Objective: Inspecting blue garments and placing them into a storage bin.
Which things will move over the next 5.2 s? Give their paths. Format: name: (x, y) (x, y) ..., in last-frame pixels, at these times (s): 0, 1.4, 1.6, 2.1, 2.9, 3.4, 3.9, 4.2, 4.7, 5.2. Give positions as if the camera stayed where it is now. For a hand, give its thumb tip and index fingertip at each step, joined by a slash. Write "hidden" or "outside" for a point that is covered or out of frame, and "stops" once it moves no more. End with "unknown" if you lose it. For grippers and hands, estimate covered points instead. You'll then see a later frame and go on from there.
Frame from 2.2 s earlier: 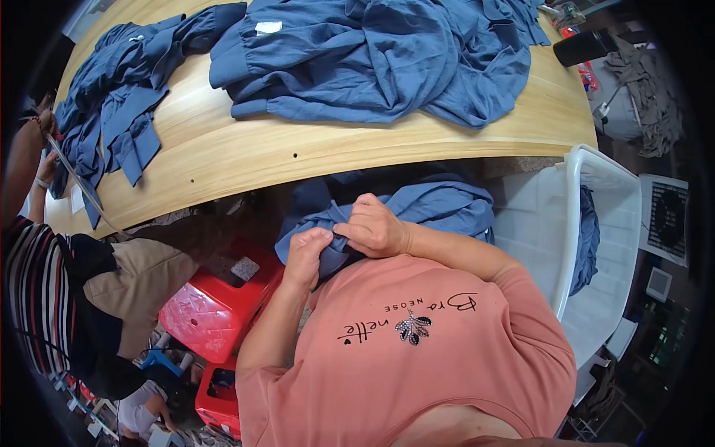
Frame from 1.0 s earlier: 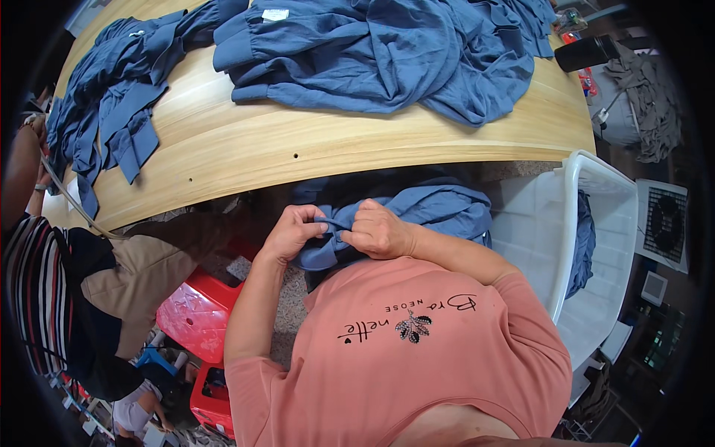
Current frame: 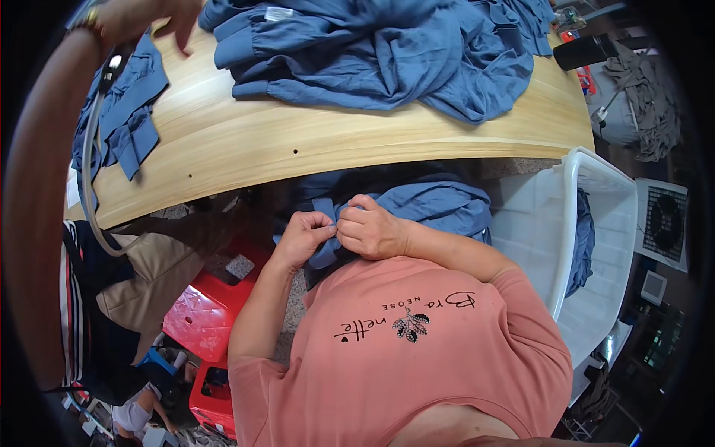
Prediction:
blue shirt: (422, 208) (421, 206) (421, 207) (427, 209) (605, 229) (581, 247) stops
blue shirt: hidden hidden hidden hidden (468, 212) (468, 212) (436, 210) (462, 200) (505, 228) (535, 235)
left hand: (336, 231)/(334, 234) (334, 229)/(334, 225) (334, 223)/(337, 221) (306, 233)/(305, 233) (605, 358)/(641, 334) (295, 224)/(285, 206) (313, 208)/(311, 192) (311, 209)/(314, 188) (311, 199)/(317, 196) (325, 205)/(330, 205)
right hand: (349, 243)/(346, 236) (353, 228)/(353, 224) (353, 226)/(355, 222) (375, 227)/(371, 213) (481, 244)/(490, 236) (409, 224)/(405, 197) (357, 237)/(353, 230) (330, 226)/(331, 220) (326, 221)/(333, 218) (346, 235)/(352, 229)

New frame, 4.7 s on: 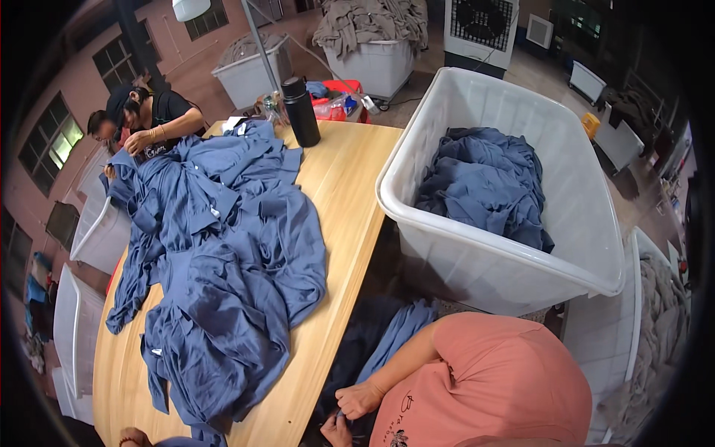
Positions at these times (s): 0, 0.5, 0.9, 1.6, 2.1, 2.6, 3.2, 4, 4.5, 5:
blue shirt: (397, 333) (387, 345) (380, 349) (332, 395) (330, 401) (334, 398) (338, 399) (335, 406) (328, 414) (339, 397)
left hand: (339, 415)/(340, 410) (344, 413)/(346, 410) (349, 412)/(348, 409) (355, 406)/(356, 403) (360, 409)/(363, 407) (360, 407)/(357, 406) (353, 404)/(351, 403) (348, 417)/(344, 418) (358, 419)/(357, 419) (364, 419)/(362, 415)
right hand: (357, 417)/(357, 412) (367, 416)/(364, 411) (368, 417)/(367, 412) (365, 405)/(360, 405) (366, 406)/(362, 406) (362, 402)/(356, 400) (360, 401)/(363, 396) (358, 408)/(354, 409) (364, 411)/(356, 416) (372, 411)/(366, 412)

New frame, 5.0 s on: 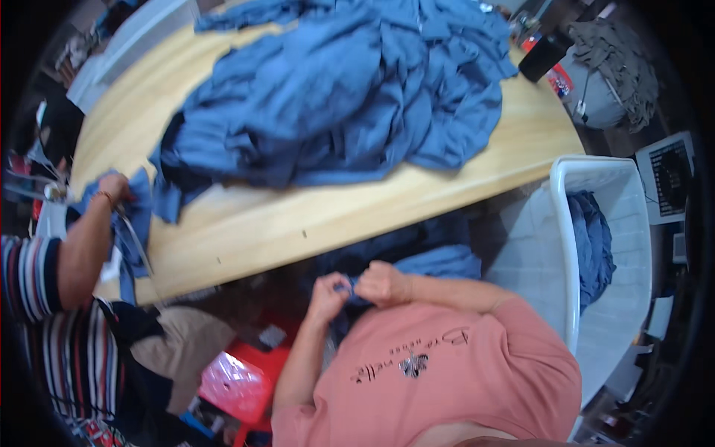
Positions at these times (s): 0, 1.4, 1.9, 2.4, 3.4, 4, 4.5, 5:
blue shirt: (430, 263) (428, 267) (424, 266) (424, 266) (421, 266) (423, 266) (357, 301) (351, 307)
left hand: (345, 294)/(348, 289) (356, 287)/(358, 283) (354, 287)/(355, 283) (355, 283)/(357, 284) (354, 285)/(357, 284) (354, 279)/(353, 282) (335, 291)/(333, 285) (345, 311)/(337, 305)
right hand: (366, 296)/(363, 291) (370, 293)/(367, 290) (371, 293)/(365, 292) (370, 293)/(366, 289) (361, 285)/(361, 279) (362, 277)/(368, 276) (365, 279)/(357, 269) (354, 296)/(348, 290)

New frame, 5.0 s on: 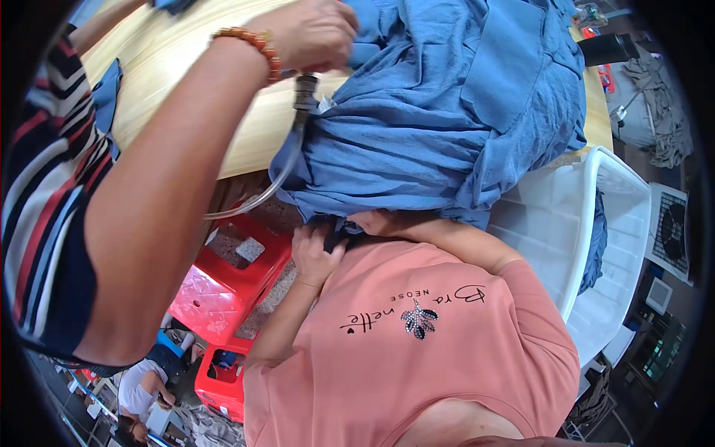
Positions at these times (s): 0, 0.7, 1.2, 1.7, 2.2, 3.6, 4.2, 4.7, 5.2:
blue shirt: (344, 231) (335, 246) (336, 246) (335, 253) (336, 251) (341, 248) (346, 245) (342, 243) hidden
left hand: (336, 235)/(329, 227) (327, 237)/(324, 238) (330, 230)/(340, 220) (336, 237)/(341, 233) (334, 233)/(338, 210) (337, 233)/(345, 223) (342, 226)/(345, 223) (328, 226)/(328, 216) (329, 216)/(324, 205)
right hand: (349, 220)/(343, 211) (350, 245)/(343, 244) (358, 242)/(345, 237) (359, 242)/(347, 241) (362, 237)/(356, 244) (360, 229)/(360, 233) (355, 223)/(343, 207) (353, 217)/(343, 209) (358, 193)/(350, 179)

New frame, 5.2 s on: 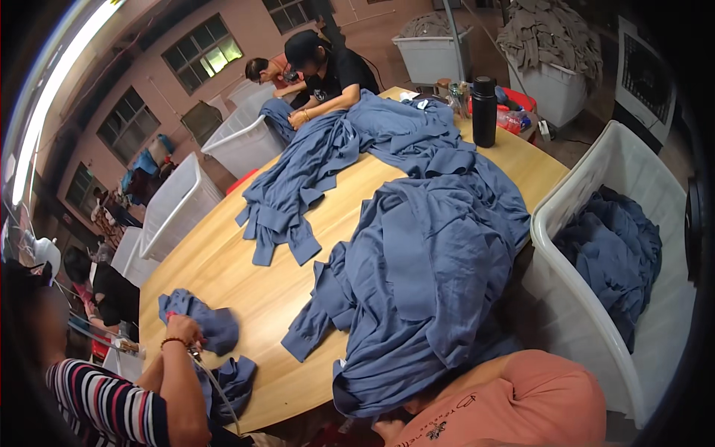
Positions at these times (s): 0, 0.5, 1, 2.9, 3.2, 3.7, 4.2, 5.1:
pile of blue shirts: (419, 285) (419, 285) (417, 286) (426, 284) (396, 338) (382, 358) (369, 350) (369, 350)
blue buttoned shirt: hidden hidden hidden hidden hidden (433, 359) (466, 362) (446, 338)
left hand: (395, 411)/(390, 406) (381, 401)/(373, 396) (423, 389)/(422, 384) (479, 348)/(472, 333) (472, 384)/(471, 354) (383, 386)/(361, 364) (418, 404)/(389, 378) (424, 380)/(411, 357)
right hand: (404, 389)/(397, 382) (412, 390)/(404, 381) (430, 402)/(426, 396) (438, 266)/(433, 256) (456, 339)/(426, 320) (457, 356)/(444, 352) (530, 301)/(511, 295) (497, 300)/(492, 291)

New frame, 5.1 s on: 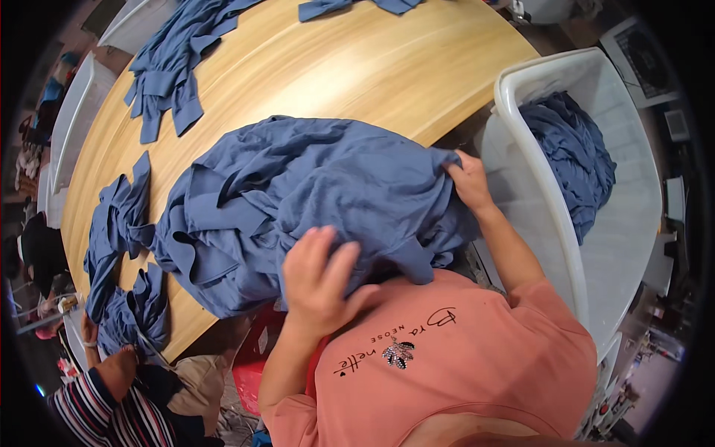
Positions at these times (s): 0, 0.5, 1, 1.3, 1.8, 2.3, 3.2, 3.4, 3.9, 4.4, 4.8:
blue buttoned shirt: (374, 207) (413, 191) (318, 222) (312, 222) (305, 219) (296, 214) (298, 207) (299, 206) (302, 208) stops
left hand: (352, 272)/(331, 243) (371, 266)/(346, 215) (174, 248)/(191, 224) (194, 243)/(208, 226) (192, 291)/(199, 277) (222, 225)/(214, 219) (278, 164)/(275, 161) (279, 164)/(274, 161) (287, 206)/(277, 205) (291, 210)/(285, 215) (290, 212)/(284, 218)
right hand: (441, 167)/(434, 154) (487, 118)/(460, 112) (420, 171)/(421, 152) (424, 184)/(427, 171) (458, 144)/(451, 139) (290, 193)/(283, 189) (298, 188)/(291, 184) (301, 186)/(294, 180) (302, 198)/(290, 190) (302, 209)/(291, 196) (305, 213)/(294, 204)

